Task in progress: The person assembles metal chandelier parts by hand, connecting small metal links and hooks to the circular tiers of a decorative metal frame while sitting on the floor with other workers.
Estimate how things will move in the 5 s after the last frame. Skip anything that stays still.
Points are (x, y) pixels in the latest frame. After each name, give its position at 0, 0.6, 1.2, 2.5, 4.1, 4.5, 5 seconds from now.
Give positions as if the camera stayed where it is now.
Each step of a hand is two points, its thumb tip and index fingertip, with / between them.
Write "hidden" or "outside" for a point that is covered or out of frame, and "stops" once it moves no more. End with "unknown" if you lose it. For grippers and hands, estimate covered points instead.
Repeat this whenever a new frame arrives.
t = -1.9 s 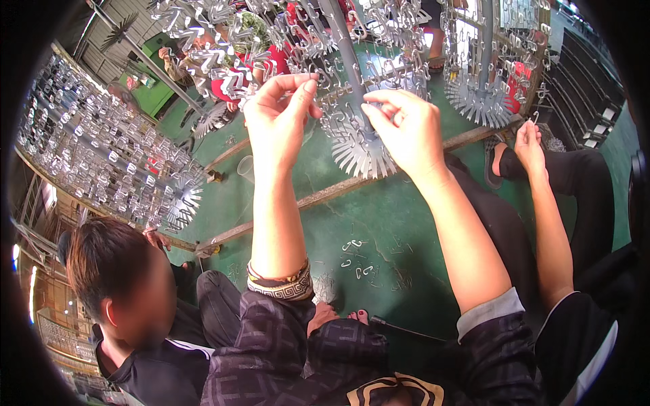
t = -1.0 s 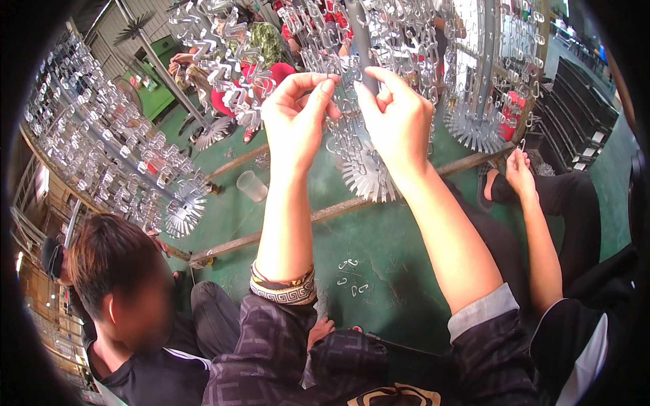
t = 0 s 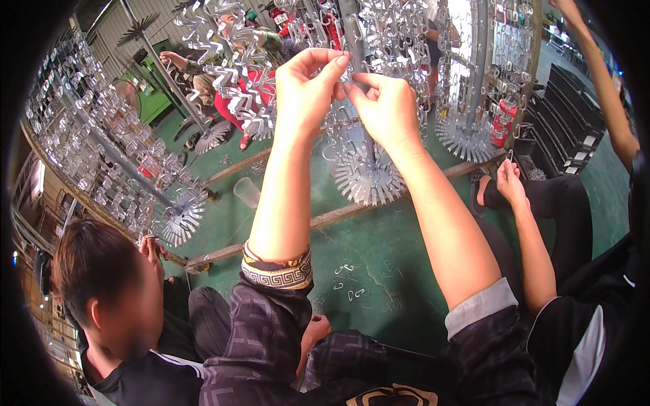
chain of small metal hooks: (350, 101) (355, 110) (355, 108) (340, 94) (332, 137) hidden hidden
left hand: (348, 58)/(345, 58) (346, 62)/(345, 63) (348, 68)/(343, 66) (330, 65)/(326, 60) (310, 94)/(307, 90) (335, 267)/(335, 265) (345, 325)/(341, 321)
right hand: (349, 90)/(357, 80) (352, 100)/(352, 102) (357, 88)/(358, 91) (333, 47)/(336, 51) (449, 139)/(444, 141) (452, 145)/(447, 146) (442, 157)/(429, 163)

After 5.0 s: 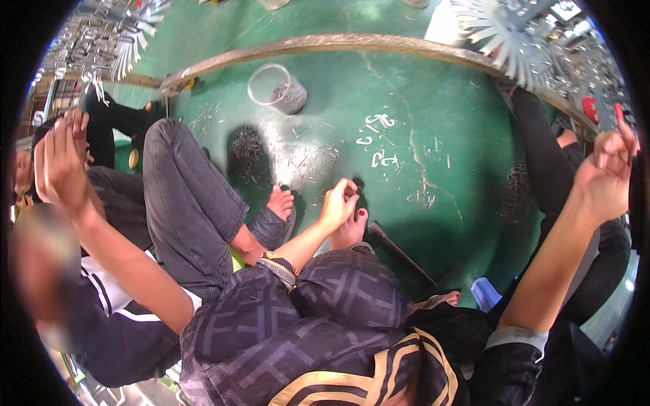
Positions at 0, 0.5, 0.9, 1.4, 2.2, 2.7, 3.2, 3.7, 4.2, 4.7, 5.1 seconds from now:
small silver metal hook: (389, 161) (389, 161) (389, 161) (389, 161) (398, 165) (399, 161) (398, 156) (394, 150) (386, 161) (373, 156) (372, 158)
small silver metal hook: (387, 121) (387, 121) (387, 121) (387, 121) (387, 121) (387, 121) (387, 121) (387, 121) (387, 121) (395, 126) (407, 131)
left hand: (356, 195)/(353, 189) (321, 175)/(315, 168) (285, 153)/(282, 152) (277, 146)/(274, 147) (364, 158)/(362, 158) (391, 159)/(390, 159) (394, 154)/(392, 152) (389, 147)/(390, 147) (383, 146)/(382, 144) (368, 148)/(367, 147) (369, 149)/(368, 149)

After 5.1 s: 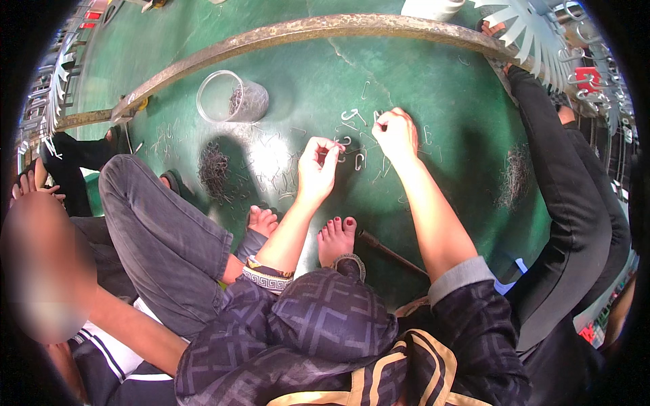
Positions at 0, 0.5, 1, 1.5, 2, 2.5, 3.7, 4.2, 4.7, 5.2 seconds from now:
small silver metal hook: (341, 158) (343, 161) (345, 165) (355, 156) (368, 144) (373, 142) (324, 151) (328, 154) (324, 152) hidden
small silver metal hook: (378, 119) (377, 142) (360, 135) (352, 136) (366, 126) (368, 124) (317, 146) (319, 148) (317, 148) (350, 167)
left hand: (336, 148)/(335, 148) (340, 151)/(338, 151) (342, 156)/(340, 155) (353, 152)/(349, 150) (236, 183)/(235, 182) (239, 189)/(238, 189) (312, 144)/(312, 140) (312, 143)/(311, 140) (307, 144)/(306, 141) (343, 163)/(343, 159)
right hand: (378, 126)/(381, 125) (375, 146)/(380, 141) (365, 139)/(365, 134) (364, 139)/(362, 133) (375, 131)/(374, 126) (377, 130)/(375, 125) (362, 170)/(359, 155) (361, 166)/(360, 160) (360, 175)/(354, 163) (371, 149)/(359, 140)

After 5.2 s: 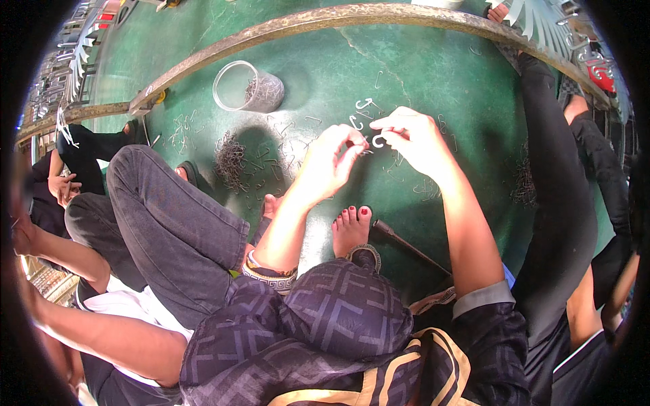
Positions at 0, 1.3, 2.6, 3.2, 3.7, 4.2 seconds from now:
small silver metal hook: (367, 151) hidden hidden hidden hidden (367, 121)
small silver metal hook: (378, 140) (378, 122) (390, 111) (389, 109) (388, 109) (371, 118)
left hand: (359, 147)/(359, 144) (289, 128)/(291, 122) (256, 186)/(254, 186) (253, 188)/(252, 187) (258, 174)/(255, 175) (354, 120)/(352, 116)
right hand: (388, 134)/(375, 125) (385, 129)/(387, 123) (400, 118)/(402, 112) (398, 117)/(401, 111) (397, 117)/(399, 114) (381, 126)/(384, 122)

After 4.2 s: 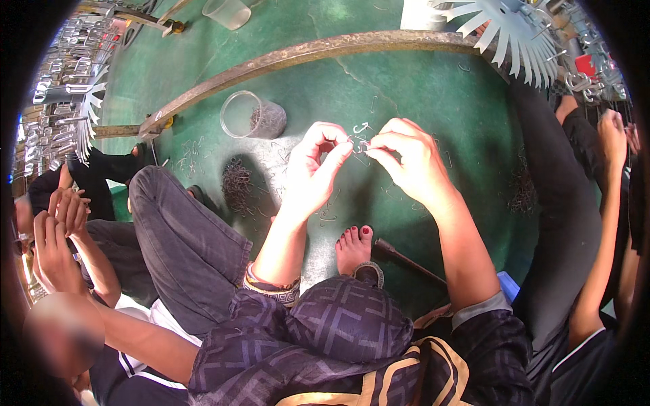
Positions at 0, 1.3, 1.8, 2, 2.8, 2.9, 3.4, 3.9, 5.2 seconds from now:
small silver metal hook: (359, 150) (345, 144) (358, 144) (363, 144) (386, 145) (385, 152) (382, 126) (381, 126) (392, 141)
small silver metal hook: (361, 148) (341, 144) (357, 141) (363, 140) (391, 136) (392, 141) (389, 124) (386, 125) (390, 136)
small silver metal hook: (364, 145) (336, 143) (356, 138) (364, 136) (398, 128) (401, 129) (397, 121) (391, 122) (389, 131)
small silver metal hook: hidden (364, 139) (370, 130) (372, 135) (410, 113) (412, 111) (409, 111) (399, 113) (385, 120)
left hand: (349, 148)/(347, 144) (331, 141)/(328, 137) (364, 151)/(358, 145) (368, 152)/(364, 147) (235, 188)/(229, 177) (228, 189)/(223, 176) (251, 161)/(252, 155) (269, 160)/(263, 162) (375, 110)/(371, 105)
right hand: (374, 151)/(376, 148) (367, 144)/(368, 140) (379, 138)/(378, 131) (381, 141)/(381, 134) (416, 121)/(419, 115) (419, 119)/(421, 113) (418, 118)/(420, 112) (408, 121)/(408, 112) (399, 122)/(399, 114)

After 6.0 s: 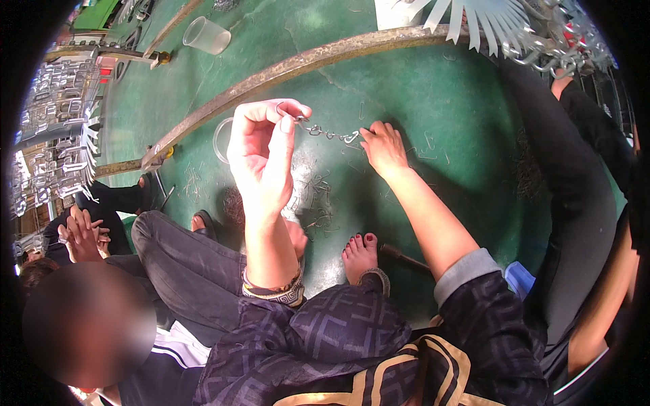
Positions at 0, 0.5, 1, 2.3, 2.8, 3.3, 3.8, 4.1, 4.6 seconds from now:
small silver metal hook: (343, 138) (358, 155) (375, 174) (513, 44) hidden hidden hidden hidden hidden
small silver metal hook: (330, 135) (341, 146) (367, 164) outside hidden hidden hidden hidden hidden
small silver metal hook: (315, 130) (326, 137) (348, 145) hidden hidden hidden hidden hidden hidden
small silver metal hook: (299, 121) (312, 128) (328, 117) hidden hidden hidden hidden hidden hidden
small silver metal hook: (351, 137) (404, 116) (548, 75) hidden hidden hidden hidden hidden hidden
left hand: (292, 120)/(282, 116) (300, 127)/(290, 126) (296, 105)/(277, 103) unknown
right hand: (366, 143)/(362, 131) (383, 133)/(379, 123) (525, 78)/(532, 71) unknown

